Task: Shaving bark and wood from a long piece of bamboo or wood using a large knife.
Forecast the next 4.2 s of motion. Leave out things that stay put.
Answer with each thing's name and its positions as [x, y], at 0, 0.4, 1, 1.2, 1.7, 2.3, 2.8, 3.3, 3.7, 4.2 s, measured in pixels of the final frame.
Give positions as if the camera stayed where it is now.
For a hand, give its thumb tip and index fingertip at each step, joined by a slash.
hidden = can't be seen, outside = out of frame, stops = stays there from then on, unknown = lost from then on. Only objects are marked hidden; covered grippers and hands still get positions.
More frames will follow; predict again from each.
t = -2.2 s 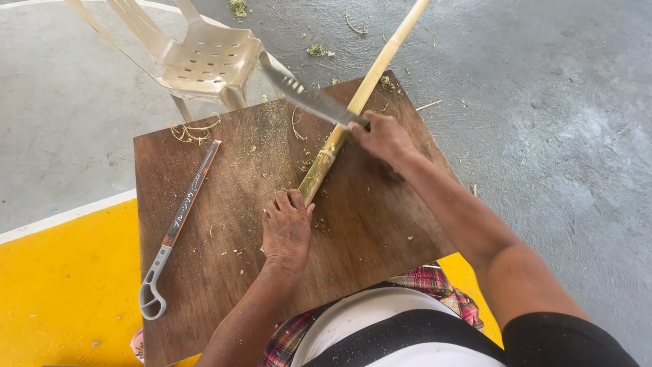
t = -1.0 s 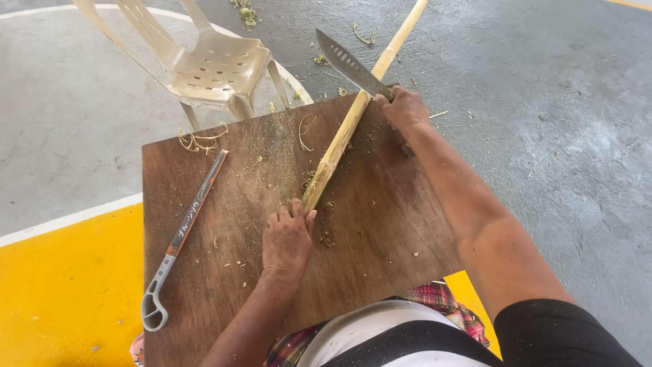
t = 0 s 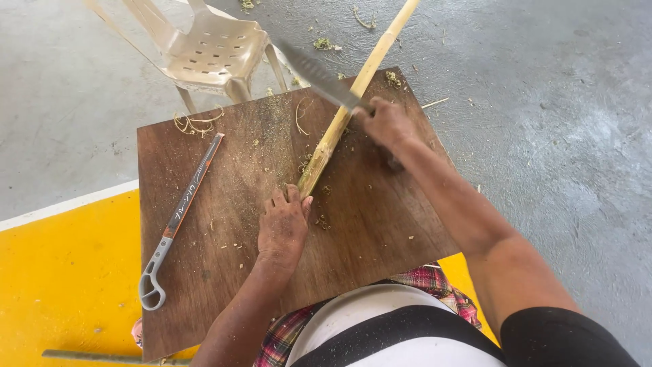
large machete knife: [340, 95] [337, 95] [354, 79] [302, 138] [304, 136] [300, 142] [302, 142] [317, 145] [311, 145] [303, 144]
long bamboo stick: [342, 117] [340, 119] [342, 119] [340, 120] [342, 117] [338, 131] stops
left hand: [309, 199]/[289, 189] [310, 202]/[289, 193] [312, 205]/[290, 193] [311, 206]/[288, 192] [309, 201]/[290, 196] [310, 203]/[311, 172] [291, 183]/[304, 161] [302, 134]/[303, 132] [295, 95]/[299, 75] [315, 205]/[291, 183]
right hand: [353, 119]/[359, 123] [355, 116]/[360, 114] [366, 96]/[375, 101] [333, 157]/[339, 154] [332, 148]/[340, 152] [328, 158]/[342, 150] stops

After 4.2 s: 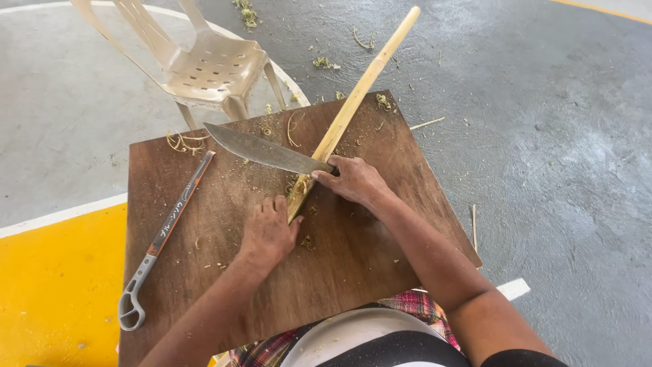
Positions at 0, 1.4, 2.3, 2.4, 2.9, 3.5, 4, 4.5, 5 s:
large machete knife: [287, 159] [285, 156] [333, 100] [303, 127] [281, 164] [292, 152] [288, 156] [300, 138] [292, 155]
left hand: [299, 220]/[276, 197] [297, 210]/[281, 199] [300, 215]/[278, 212] [298, 215]/[275, 210] [297, 217]/[275, 210] [297, 215]/[278, 205] [297, 216]/[280, 204] [299, 217]/[283, 209] [301, 220]/[284, 208]
right hand: [313, 174]/[328, 166] [321, 170]/[326, 164] [355, 120]/[366, 120] [338, 148]/[342, 141] [318, 178]/[322, 168] [328, 168]/[339, 163] [323, 171]/[330, 163] [329, 155]/[338, 148] [325, 171]/[333, 163]

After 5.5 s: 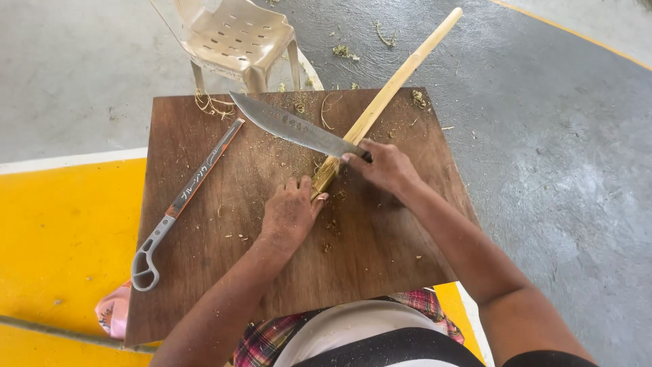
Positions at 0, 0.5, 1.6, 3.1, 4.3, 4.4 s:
large machete knife: [316, 139] [319, 127] [374, 96] [367, 93] stops
right hand: [349, 157]/[359, 153] [352, 146]/[361, 141] [382, 121]/[389, 122] [382, 123]/[388, 121] [379, 122]/[388, 123] [384, 115]/[392, 122]

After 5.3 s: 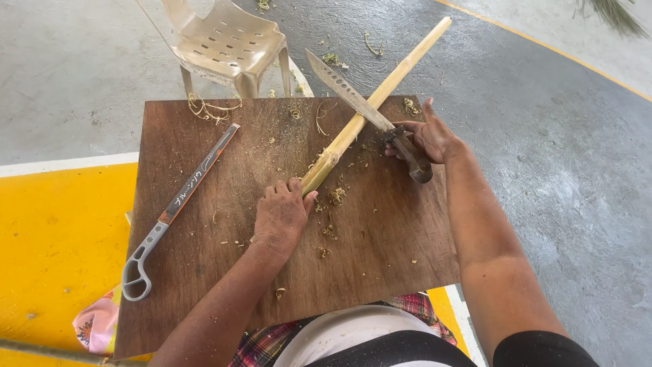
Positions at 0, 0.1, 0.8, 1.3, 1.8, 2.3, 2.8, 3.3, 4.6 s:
large machete knife: [367, 111] [368, 112] [369, 110] [334, 133] [329, 136] [330, 128] [339, 122] [347, 114] [347, 127]
left hand: [315, 195]/[291, 190] [315, 195]/[292, 189] [316, 194]/[293, 189] [316, 195]/[290, 192] [315, 194]/[291, 191] [314, 195]/[288, 189] [312, 197]/[290, 191] [312, 197]/[289, 192] [298, 192]/[275, 189]
right hand: [432, 98]/[391, 128] [433, 98]/[390, 127] [390, 135]/[389, 136] [354, 155]/[362, 149] [355, 159]/[361, 162] [354, 155]/[361, 154] [358, 150]/[365, 150] [357, 146]/[362, 148] [364, 151]/[368, 153]

